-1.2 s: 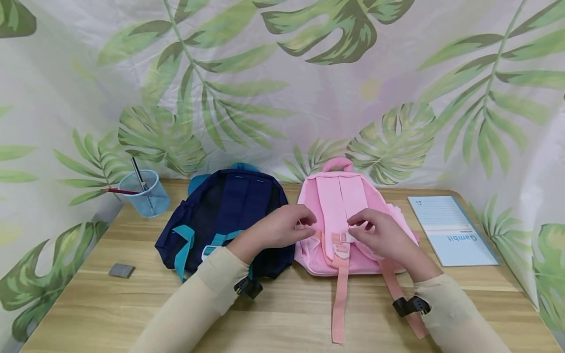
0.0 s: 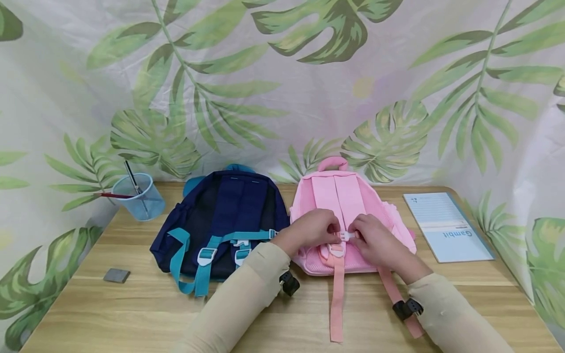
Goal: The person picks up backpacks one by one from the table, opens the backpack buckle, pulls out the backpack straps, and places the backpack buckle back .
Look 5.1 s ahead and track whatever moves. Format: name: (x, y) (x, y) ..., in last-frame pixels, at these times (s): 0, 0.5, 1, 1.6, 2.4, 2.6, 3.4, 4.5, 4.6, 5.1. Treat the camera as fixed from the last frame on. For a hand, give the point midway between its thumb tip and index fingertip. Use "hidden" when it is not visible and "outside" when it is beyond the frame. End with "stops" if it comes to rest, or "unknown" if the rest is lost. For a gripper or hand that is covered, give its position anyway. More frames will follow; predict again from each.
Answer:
pink backpack chest strap with buckle: (343, 235) (344, 235) (344, 236) (345, 236) (345, 230) (344, 228) (344, 223) stops
left hand: (328, 237) (327, 237) (328, 237) (329, 237) (330, 231) (330, 229) (329, 225) stops
right hand: (340, 235) (343, 234) (343, 229) (353, 236) (341, 235) (339, 236) (340, 230) (346, 219) stops

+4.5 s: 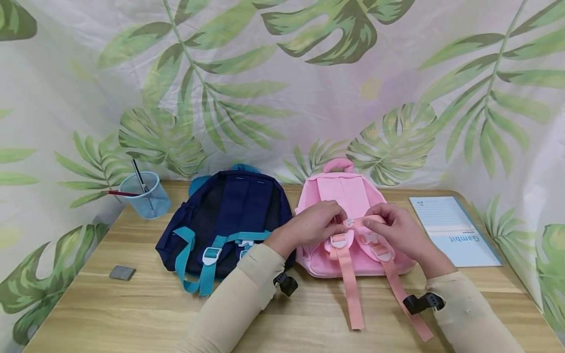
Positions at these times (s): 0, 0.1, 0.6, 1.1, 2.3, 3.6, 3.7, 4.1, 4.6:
right hand: (352, 221) (352, 221) (349, 223) (346, 222) (340, 225) (342, 222) stops

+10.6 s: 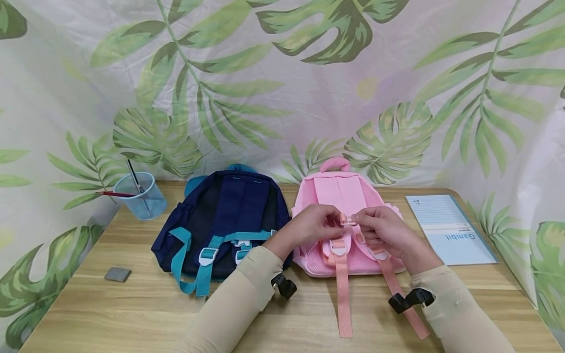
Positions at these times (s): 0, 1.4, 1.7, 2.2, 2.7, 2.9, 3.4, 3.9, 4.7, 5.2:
left hand: (332, 229) (332, 216) (331, 215) (330, 216) (331, 217) (331, 217) (332, 219) (334, 220) (334, 228) (333, 231)

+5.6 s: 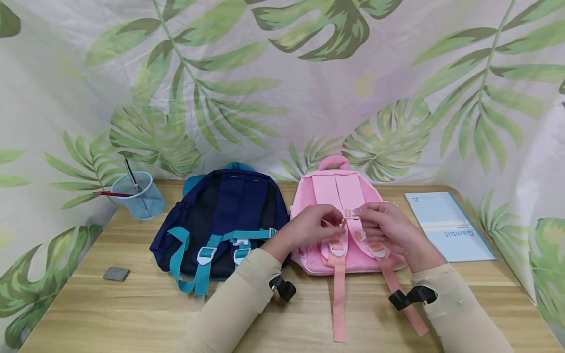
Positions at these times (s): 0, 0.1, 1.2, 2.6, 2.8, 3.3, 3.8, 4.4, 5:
left hand: (333, 225) (333, 221) (334, 214) (333, 215) (335, 216) (336, 224) (336, 228) (337, 220) (339, 210)

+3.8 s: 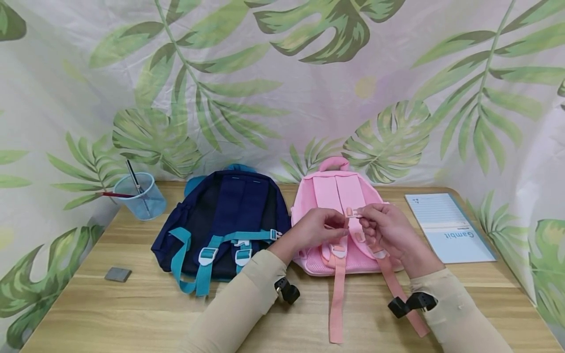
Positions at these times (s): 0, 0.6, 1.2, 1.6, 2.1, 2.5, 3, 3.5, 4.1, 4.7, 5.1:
pink backpack chest strap with buckle: (352, 212) (356, 209) (355, 208) (354, 209) (353, 210) (353, 209) (354, 210) (357, 211) (360, 211) (364, 211) (365, 210)
left hand: (336, 229) (338, 221) (339, 211) (338, 211) (338, 212) (339, 213) (338, 224) (336, 225) (336, 229) stops
right hand: (348, 213) (351, 208) (347, 215) (343, 215) (346, 213) (346, 207) (346, 208) (350, 207) (355, 204) (359, 203) (361, 202)

